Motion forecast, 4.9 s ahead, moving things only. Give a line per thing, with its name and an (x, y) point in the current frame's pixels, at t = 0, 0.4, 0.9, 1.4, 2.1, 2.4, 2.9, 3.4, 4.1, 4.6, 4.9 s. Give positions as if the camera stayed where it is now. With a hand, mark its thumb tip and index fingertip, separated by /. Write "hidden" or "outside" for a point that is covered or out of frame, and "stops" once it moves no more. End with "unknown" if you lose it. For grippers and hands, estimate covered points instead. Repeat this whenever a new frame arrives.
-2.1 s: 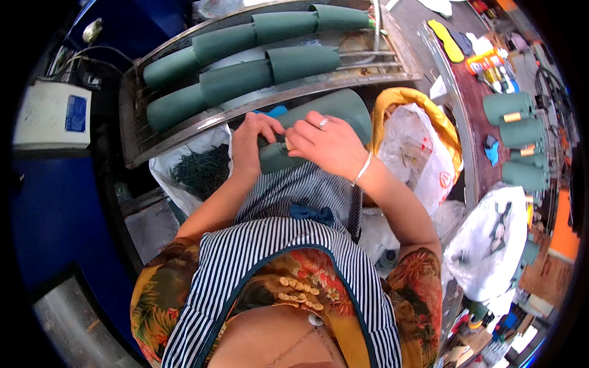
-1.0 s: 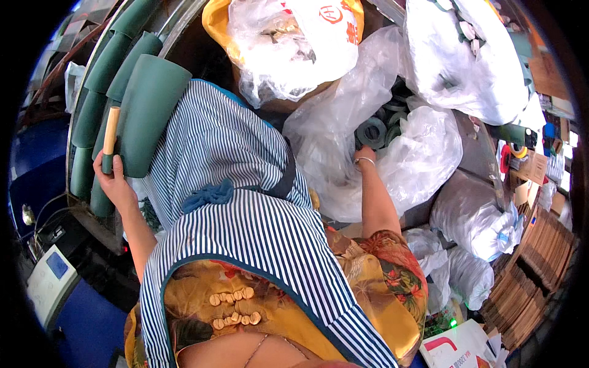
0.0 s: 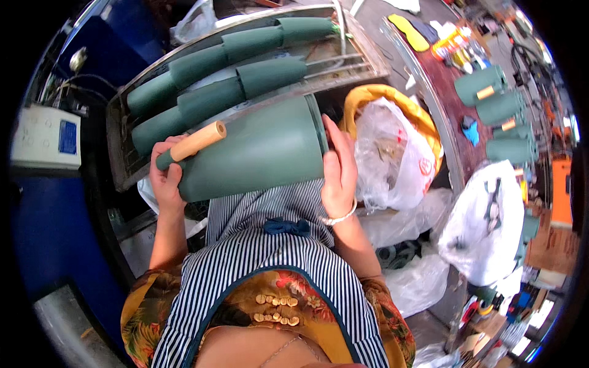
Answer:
green plastic jug body: (253, 152) (236, 160) (253, 137) (231, 159) (239, 131) (240, 131) (257, 118) (239, 121) (232, 128) (239, 124) (237, 123)
wooden handle grip: (197, 141) (199, 106) (234, 128) (189, 134) (204, 139) (211, 141) (224, 146) (216, 151) (215, 154) (222, 151) (221, 151)
round green base cap: (318, 124) (316, 155) (310, 125) (274, 115) hidden hidden hidden hidden hidden hidden hidden
green lid with display: hidden hidden hidden hidden hidden hidden (315, 135) (281, 122) (278, 133) (284, 131) (288, 126)
left hand: (178, 165)/(181, 146) (174, 119)/(193, 122) (211, 143)/(211, 133) (195, 162)/(199, 156) (217, 156)/(212, 129) (220, 166)/(221, 143) (241, 136)/(249, 136) (239, 139)/(249, 140) (245, 145)/(249, 142) (250, 141)/(255, 139) (251, 141)/(255, 139)
right hand: (326, 152)/(329, 122) (310, 213)/(315, 154) (317, 107)/(298, 105) (281, 123)/(269, 115) (459, 226)/(457, 228) (459, 235)/(458, 235) (358, 150)/(350, 137) (286, 147)/(288, 100) (297, 141)/(273, 127) (280, 149)/(306, 108) (285, 149)/(303, 107)

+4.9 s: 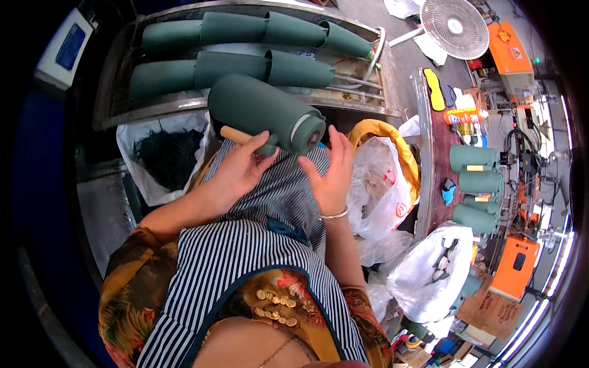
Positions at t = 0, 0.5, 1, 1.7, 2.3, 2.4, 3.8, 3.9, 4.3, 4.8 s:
green plastic jug body: (260, 110) (261, 111) (267, 113) (272, 119) (319, 121) (449, 172) (479, 181) stops
wooden handle grip: (236, 135) (239, 137) (245, 140) (248, 152) (306, 159) (436, 201) (480, 193) stops
green lid with display: (308, 134) (307, 142) (310, 147) hidden hidden hidden hidden hidden hidden hidden
left hand: (264, 134)/(267, 133) (268, 142)/(270, 140) (273, 145)/(274, 144) (271, 164)/(269, 162) (277, 152)/(283, 148) (265, 143)/(269, 137) (269, 136)/(270, 133) (269, 137)/(271, 130) (261, 118)/(255, 114) (191, 140)/(183, 137)
right hand: (299, 158)/(335, 125) (309, 161)/(310, 128) (305, 162)/(336, 138) (296, 165)/(278, 185) (321, 165)/(317, 160) (410, 203)/(408, 197) (471, 196)/(468, 198) (464, 191)/(466, 195) (403, 160)/(405, 151) (334, 150)/(339, 149)

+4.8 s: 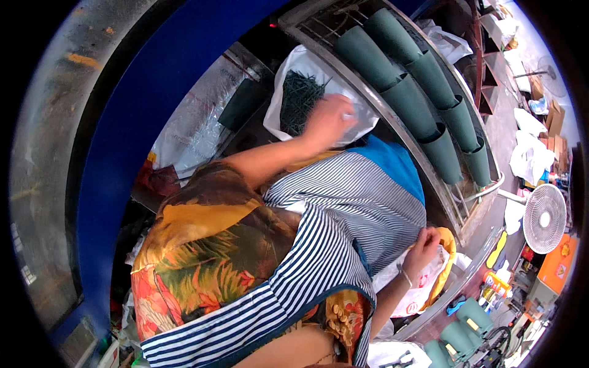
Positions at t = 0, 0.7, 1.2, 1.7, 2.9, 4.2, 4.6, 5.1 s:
green plastic jug body: (242, 104) (226, 125) (220, 134) (316, 140) (387, 139) (470, 202) stops
green plastic jug body: (442, 154) (442, 154) (442, 154) (442, 154) (442, 154) (442, 154) (460, 165) (488, 199)
left hand: (359, 128)/(355, 119) (271, 108)/(272, 99) (188, 134)/(184, 133) (304, 92)/(309, 103) (343, 105)/(354, 104) (469, 198)/(473, 185) (469, 186)/(480, 179) (479, 211)/(485, 202)
right hand: (429, 234)/(432, 236) (425, 279)/(429, 276) (420, 218)/(425, 213) (371, 194)/(361, 176) (426, 171)/(440, 162) (406, 240)/(416, 237) (408, 240)/(413, 239) (457, 239)/(467, 237)

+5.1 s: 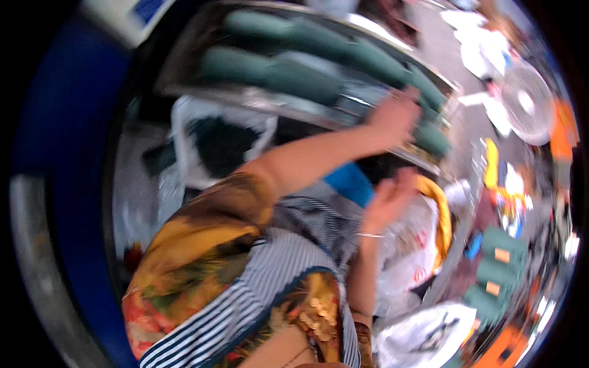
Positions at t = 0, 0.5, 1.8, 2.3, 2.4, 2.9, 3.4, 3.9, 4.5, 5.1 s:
green plastic jug body: (405, 110) (377, 129) (382, 134) (380, 133) (383, 133) (380, 127) (361, 118) (352, 127) (349, 106) (328, 117)
green plastic jug body: (159, 158) (159, 158) (170, 171) (170, 168) (170, 168) hidden hidden hidden hidden hidden
blue and black cloth: (474, 245) (474, 245) (474, 245) (474, 245) (474, 245) (474, 245) (472, 237) (347, 116) (324, 123) (335, 162)
left hand: (407, 131)/(409, 116) (197, 119)/(191, 107) (172, 203)/(169, 205) (169, 176)/(163, 171) (192, 145)/(189, 135) (416, 137)/(410, 113) (388, 110)/(393, 96) (318, 132)/(323, 114) (299, 106)/(299, 99) (261, 114)/(277, 118)
right hand: (388, 178)/(403, 169) (410, 136)/(420, 126) (419, 146)/(426, 140) (401, 136)/(409, 133) (394, 136)/(404, 133) (379, 150)/(393, 139) (465, 244)/(470, 242) (336, 137)/(344, 118) (311, 141)/(317, 120) (342, 145)/(330, 127)

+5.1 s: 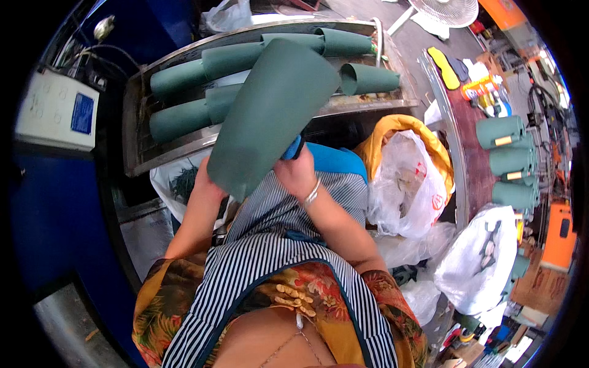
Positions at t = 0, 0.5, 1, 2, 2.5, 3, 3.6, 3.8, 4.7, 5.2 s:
green plastic jug body: (271, 115) (290, 138) (319, 136) (326, 147) (330, 144) (328, 152) (312, 152) (317, 153) (302, 142) (315, 172)
blue and black cloth: (293, 148) (347, 121) (474, 158) (480, 178) stops
wooden handle grip: hidden hidden hidden hidden (418, 132) (324, 158) (282, 149) (284, 136) (267, 120) (270, 141)
round green base cap: hidden hidden hidden hidden hidden hidden hidden hidden (390, 267) (383, 187)
left hand: (214, 146)/(229, 142) (221, 123)/(226, 112) (271, 135)/(271, 123) (288, 135)/(280, 130) (284, 139)/(283, 135) (262, 126)/(281, 154) (231, 128)/(261, 143) (267, 147)/(264, 132) (254, 135)/(253, 124) (251, 153)/(246, 139)
right hand: (291, 131)/(273, 123) (335, 126)/(334, 106) (475, 156)/(477, 159) (405, 151)/(405, 151) (415, 136)/(418, 129) (330, 161)/(331, 150) (324, 170)/(340, 156) (383, 236)/(385, 235) (384, 272)/(389, 274) (402, 197)/(397, 176)

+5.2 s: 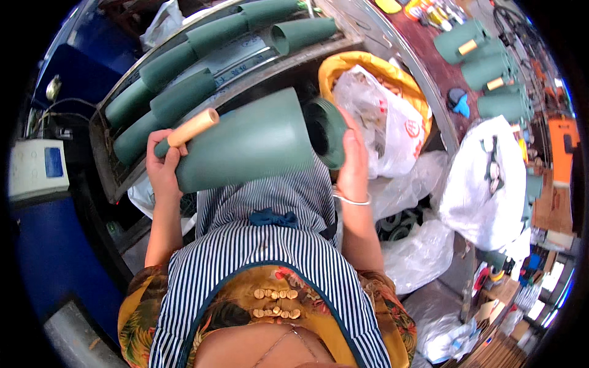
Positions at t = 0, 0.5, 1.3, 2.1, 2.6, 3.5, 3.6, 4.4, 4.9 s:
green plastic jug body: (247, 141) (229, 140) (241, 124) (234, 136) (244, 130) (240, 129) (236, 129) (224, 99) (215, 95)
wooden handle grip: (192, 127) (183, 112) (236, 155) (198, 120) (204, 120) (202, 121) (199, 122) (194, 135) (200, 130)
round green base cap: (325, 132) (305, 126) (296, 108) hidden hidden hidden hidden hidden hidden
green lid with display: hidden hidden hidden hidden hidden hidden hidden (466, 188) (257, 86)
left hand: (175, 144)/(173, 134) (160, 130)/(169, 122) (208, 161)/(199, 149) (185, 136)/(183, 125) (201, 129)/(203, 128) (195, 134)/(198, 134) (192, 136)/(196, 136) (205, 142)/(212, 136) (215, 113)/(236, 108)
right hand: (350, 137)/(341, 117) (307, 166)/(310, 113) (296, 88)/(278, 90) (373, 97)/(371, 95) (505, 203)/(506, 207) (460, 187)/(468, 190) (451, 206)/(460, 208) (458, 189)/(472, 193) (256, 122)/(272, 89)

